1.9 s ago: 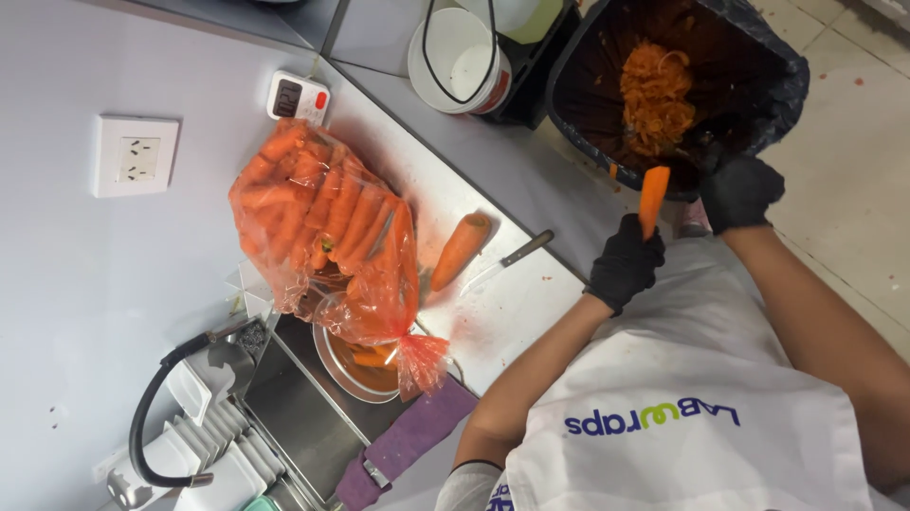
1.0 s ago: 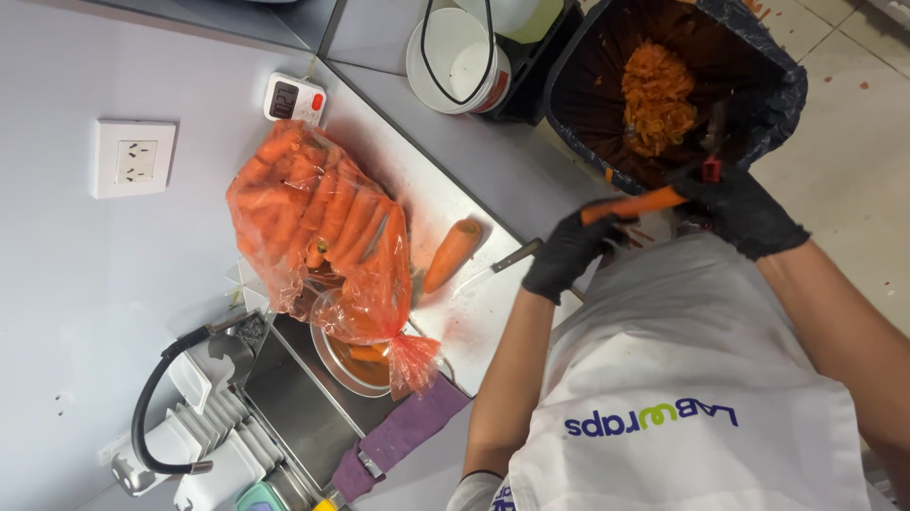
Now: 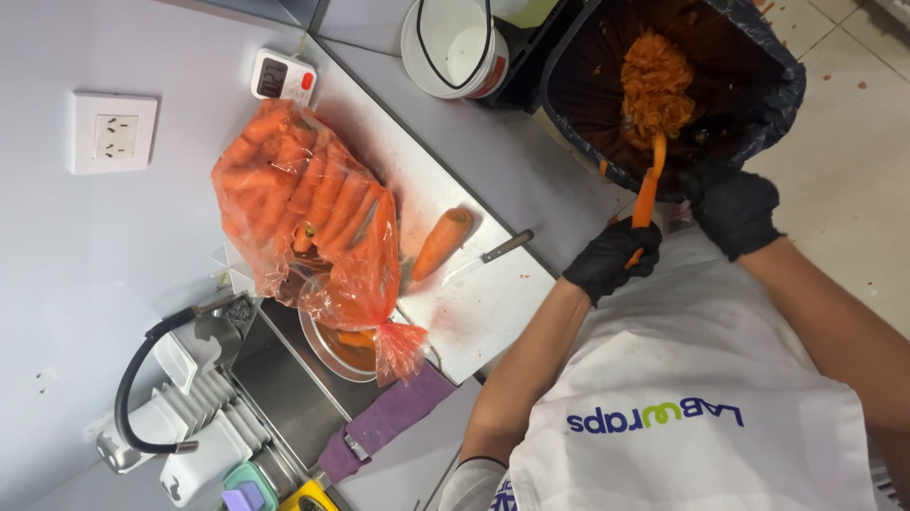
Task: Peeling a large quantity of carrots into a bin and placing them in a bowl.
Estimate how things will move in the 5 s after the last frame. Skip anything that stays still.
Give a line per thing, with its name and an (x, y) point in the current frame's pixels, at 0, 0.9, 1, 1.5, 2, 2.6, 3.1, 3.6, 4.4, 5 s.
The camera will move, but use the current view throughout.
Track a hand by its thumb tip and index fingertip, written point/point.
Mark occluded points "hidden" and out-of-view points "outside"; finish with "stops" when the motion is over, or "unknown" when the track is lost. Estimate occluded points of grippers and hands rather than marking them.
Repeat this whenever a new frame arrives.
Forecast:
red-handled peeler: (694, 192) (660, 220) (656, 210) (653, 208) (655, 212) (658, 218) (647, 220) (668, 196) (680, 188) (689, 182)
left hand: (654, 231)/(649, 238) (644, 238)/(648, 231) (648, 242)/(647, 235) (644, 246)/(643, 239) (642, 237)/(633, 227) (646, 243)/(642, 243) (631, 242)/(636, 240) (632, 251)/(644, 250) (630, 253)/(618, 237) (637, 246)/(636, 256)
right hand: (687, 181)/(695, 177) (673, 220)/(674, 214) (666, 209)/(673, 205) (661, 214)/(670, 210) (670, 208)/(676, 204) (669, 224)/(671, 202) (655, 217)/(660, 210) (681, 195)/(683, 181) (700, 179)/(709, 179) (688, 183)/(692, 174)

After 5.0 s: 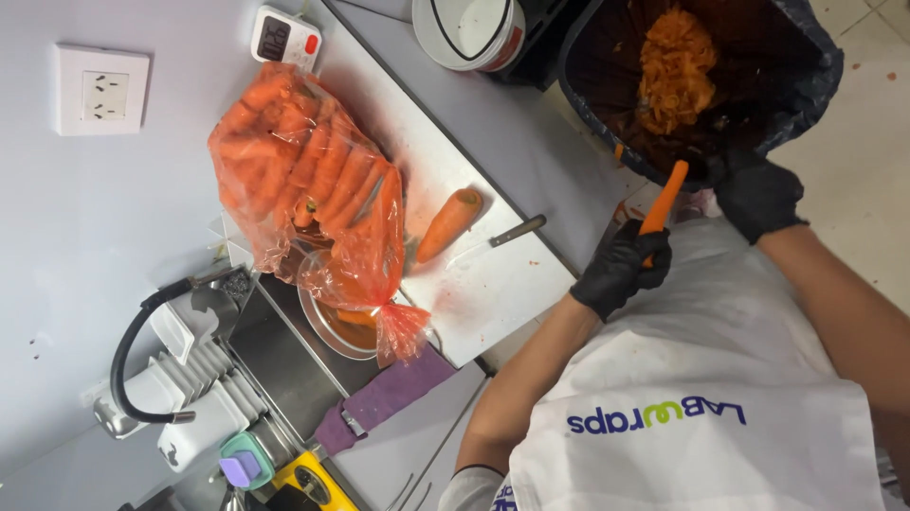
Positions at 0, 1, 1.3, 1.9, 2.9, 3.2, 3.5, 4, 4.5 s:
slender carrot: (660, 210) (307, 347) (329, 301) hidden hidden hidden hidden hidden hidden
thick carrot: (449, 224) (449, 224) (453, 213) (488, 189) (680, 174) (672, 181) (663, 202) (668, 196) (660, 184)
red-handled peeler: (715, 166) (630, 165) (452, 199) (542, 234) (760, 113) (704, 185) (711, 157) (691, 174) (721, 141)
left hand: (658, 230)/(656, 239) (346, 336)/(336, 336) (339, 295)/(333, 293) (453, 252)/(465, 218) (667, 168)/(689, 174) (646, 173)/(657, 163) (639, 187)/(671, 195) (643, 179)/(675, 184) (638, 173)/(672, 177)
right hand: (714, 167)/(719, 158) (621, 177)/(643, 161) (479, 222)/(449, 189) (519, 250)/(531, 227) (757, 117)/(766, 129) (714, 189)/(718, 187) (709, 151)/(721, 151) (699, 176)/(697, 168) (714, 134)/(727, 142)

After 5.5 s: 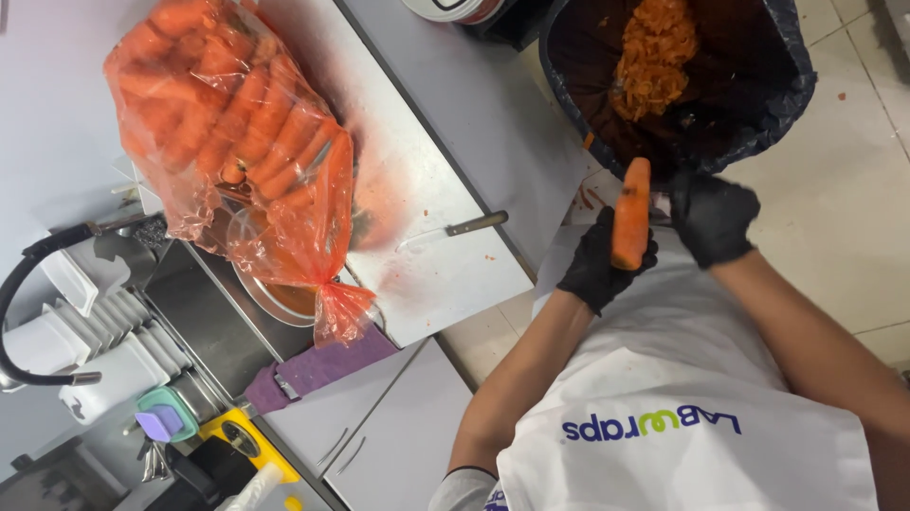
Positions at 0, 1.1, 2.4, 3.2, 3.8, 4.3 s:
red-handled peeler: (670, 192) (669, 207) (686, 145) (685, 150) (657, 192) (684, 147)
left hand: (605, 209)/(637, 216) (611, 210)/(638, 218) (618, 208)/(650, 220) (618, 207)/(647, 215) (602, 205)/(627, 209) (602, 227)/(635, 242)
right hand: (676, 179)/(684, 199) (671, 196)/(681, 208) (691, 138)/(703, 153) (688, 136)/(701, 167) (672, 178)/(679, 189) (694, 140)/(685, 143)

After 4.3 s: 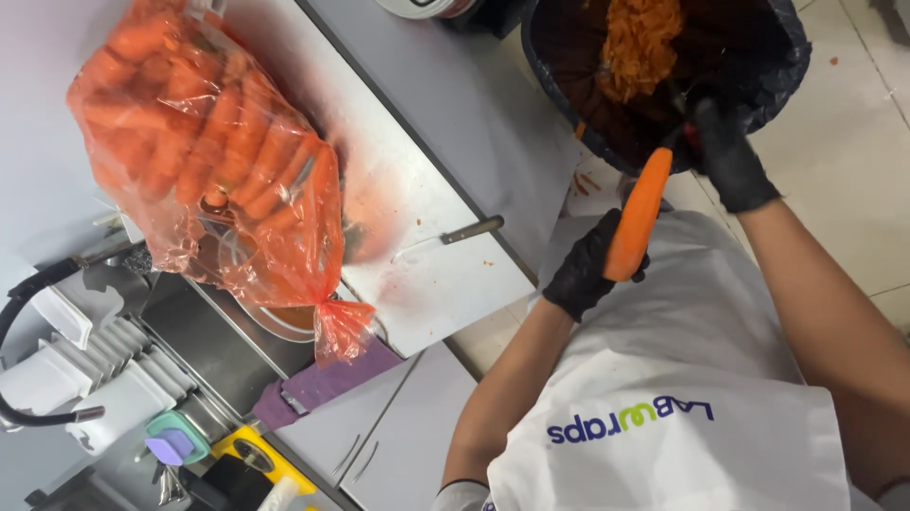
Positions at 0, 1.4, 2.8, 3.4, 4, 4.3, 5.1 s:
thick carrot: (638, 216) (650, 247) (630, 228) (628, 219) (633, 222) (632, 225) (630, 238)
red-handled peeler: (687, 128) (701, 168) (690, 192) (669, 199) (693, 172) (673, 183) (659, 207)
left hand: (606, 218)/(640, 231) (664, 263)/(667, 257) (638, 247)/(618, 219) (637, 246)/(611, 219) (637, 247)/(613, 220) (633, 246)/(612, 221) (649, 240)/(650, 240)
right hand: (697, 120)/(687, 123) (704, 175)/(717, 186) (685, 187)/(699, 182) (682, 203)/(685, 194) (690, 173)/(703, 174) (680, 184)/(687, 175) (672, 210)/(679, 208)

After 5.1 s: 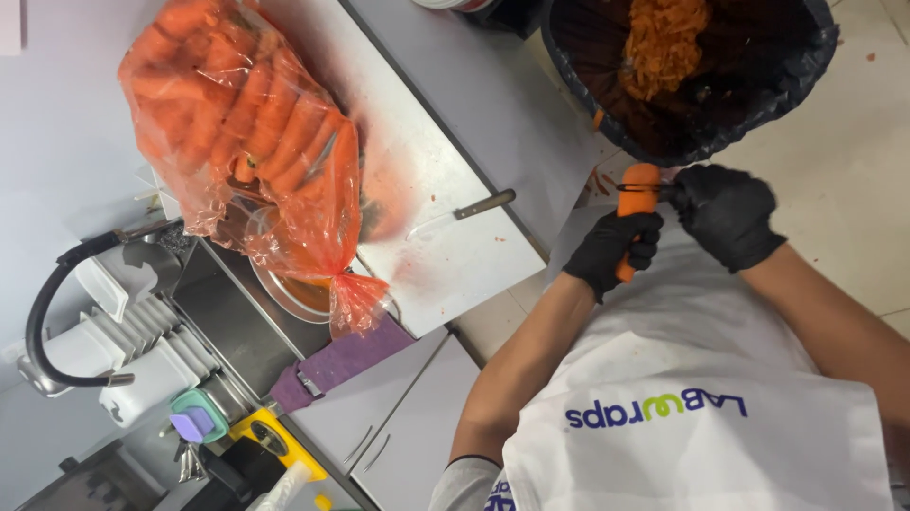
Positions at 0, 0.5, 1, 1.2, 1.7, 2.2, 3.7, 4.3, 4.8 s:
thick carrot: (634, 219) (620, 230) (629, 231) (646, 231) (624, 219) (647, 216) (636, 220) (642, 224) (647, 220)
red-handled peeler: (664, 189) (683, 166) (670, 181) (705, 164) (653, 187) (680, 163) (663, 196) (686, 185) (687, 166)
left hand: (653, 220)/(654, 222) (636, 230)/(636, 232) (656, 243)/(647, 231) (669, 248)/(659, 224) (644, 236)/(625, 221) (665, 239)/(635, 213) (659, 242)/(641, 219) (660, 244)/(642, 223) (657, 240)/(631, 212)
right hand: (677, 192)/(684, 190) (689, 173)/(688, 169) (682, 195)/(681, 183) (708, 168)/(715, 174) (665, 191)/(671, 176) (663, 180)/(653, 167) (667, 199)/(683, 198) (678, 186)/(701, 177) (688, 165)/(674, 178)

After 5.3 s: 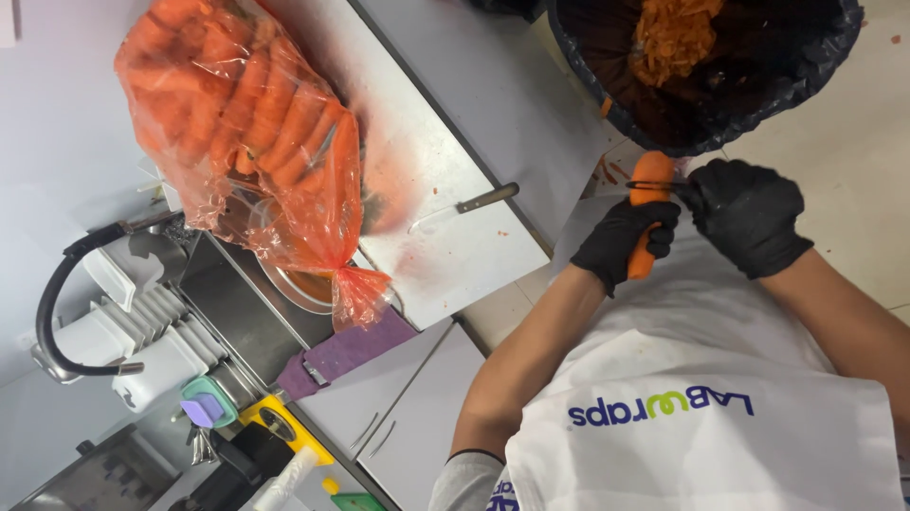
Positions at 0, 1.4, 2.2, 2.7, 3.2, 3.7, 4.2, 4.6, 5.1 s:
thick carrot: (647, 213) (637, 210) (295, 330) (289, 258) hidden hidden hidden hidden hidden
carrot with dark stem end: hidden hidden hidden hidden hidden (292, 166) (397, 296) (628, 220) (710, 114)
red-handled peeler: (675, 187) (681, 176) (727, 72) (600, 171) (489, 258) (491, 265) stops
dark-handled knife: (464, 207) (464, 207) (464, 207) (464, 207) (464, 207) (482, 239) (494, 186) (680, 176) (731, 80)
left hand: (668, 208)/(669, 207) (663, 220)/(652, 205) (342, 319)/(343, 290) (308, 257)/(286, 250) (304, 153)/(291, 133) (326, 143)/(304, 117) (390, 328)/(400, 277) (617, 259)/(630, 197) (710, 154)/(697, 87)
right hand: (687, 189)/(702, 191) (708, 176)/(714, 174) (743, 121)/(741, 109) unknown

